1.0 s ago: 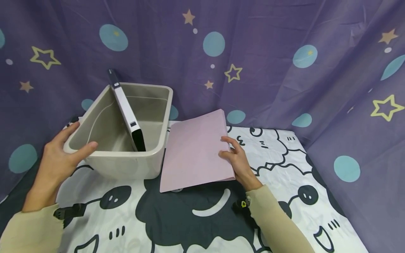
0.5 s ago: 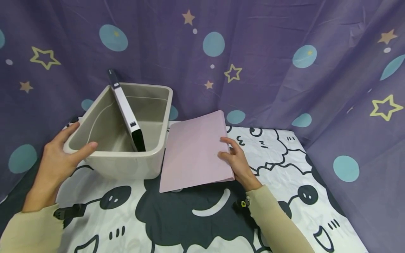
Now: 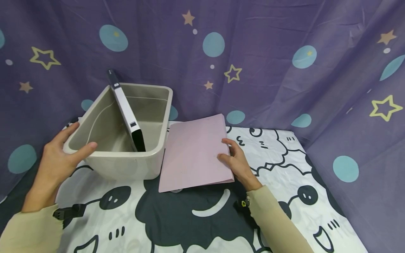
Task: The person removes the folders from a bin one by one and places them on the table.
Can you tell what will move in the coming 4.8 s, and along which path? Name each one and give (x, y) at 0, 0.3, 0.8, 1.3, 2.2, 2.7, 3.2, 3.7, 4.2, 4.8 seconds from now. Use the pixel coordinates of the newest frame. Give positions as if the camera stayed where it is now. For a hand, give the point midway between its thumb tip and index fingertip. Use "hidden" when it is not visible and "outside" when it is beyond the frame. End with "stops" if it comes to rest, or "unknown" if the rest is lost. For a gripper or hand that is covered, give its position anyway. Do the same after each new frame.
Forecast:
right hand: (216, 148) (216, 148) (216, 150) (216, 152) (217, 152) (217, 153) (217, 154) stops

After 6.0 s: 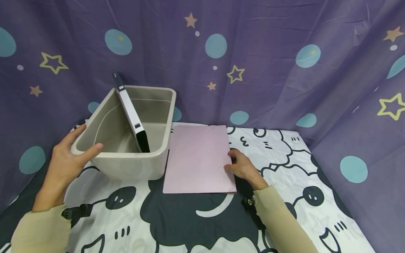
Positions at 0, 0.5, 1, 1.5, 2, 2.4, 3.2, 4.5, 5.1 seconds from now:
right hand: (222, 160) (222, 159) (222, 155) (222, 151) (223, 149) (223, 149) (218, 150) (211, 152) (206, 151)

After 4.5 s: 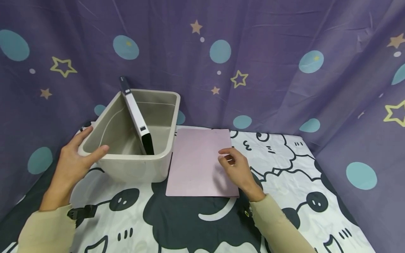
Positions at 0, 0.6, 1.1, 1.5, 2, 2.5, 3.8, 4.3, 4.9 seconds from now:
right hand: (214, 155) (209, 154) (205, 151) (203, 147) (200, 141) (194, 134) (178, 126) (170, 120) (159, 115)

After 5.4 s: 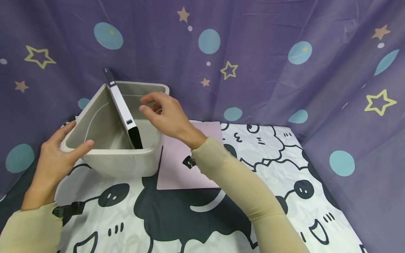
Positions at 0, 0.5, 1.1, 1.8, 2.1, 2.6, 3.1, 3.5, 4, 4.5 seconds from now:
black folder with white spine label: (123, 119) (123, 119) (123, 119) (123, 119) (123, 119) (127, 118) (131, 117) (132, 117) stops
right hand: (137, 105) (129, 104) (116, 107) (108, 111) (109, 111) (118, 109) (123, 108) (125, 108) (123, 105) (119, 106)

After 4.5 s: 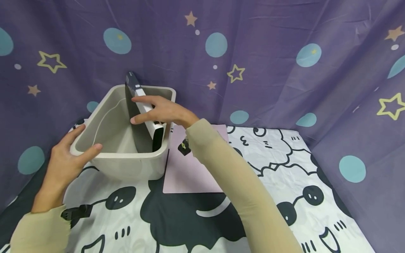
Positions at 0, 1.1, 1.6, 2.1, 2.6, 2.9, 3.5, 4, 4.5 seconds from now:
black folder with white spine label: (143, 121) (143, 122) (144, 122) (146, 121) (147, 120) (148, 119) (151, 117) stops
right hand: (127, 110) (133, 115) (138, 116) (142, 115) (145, 114) (148, 112) (155, 109) stops

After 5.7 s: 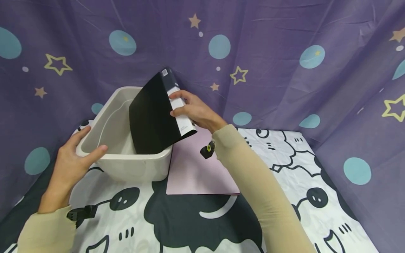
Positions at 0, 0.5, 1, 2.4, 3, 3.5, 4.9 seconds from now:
black folder with white spine label: (158, 117) (160, 116) (163, 114) (169, 111) (173, 113) (175, 114) (191, 113)
right hand: (166, 108) (171, 106) (174, 105) (185, 104) (192, 105) (197, 107) (216, 108)

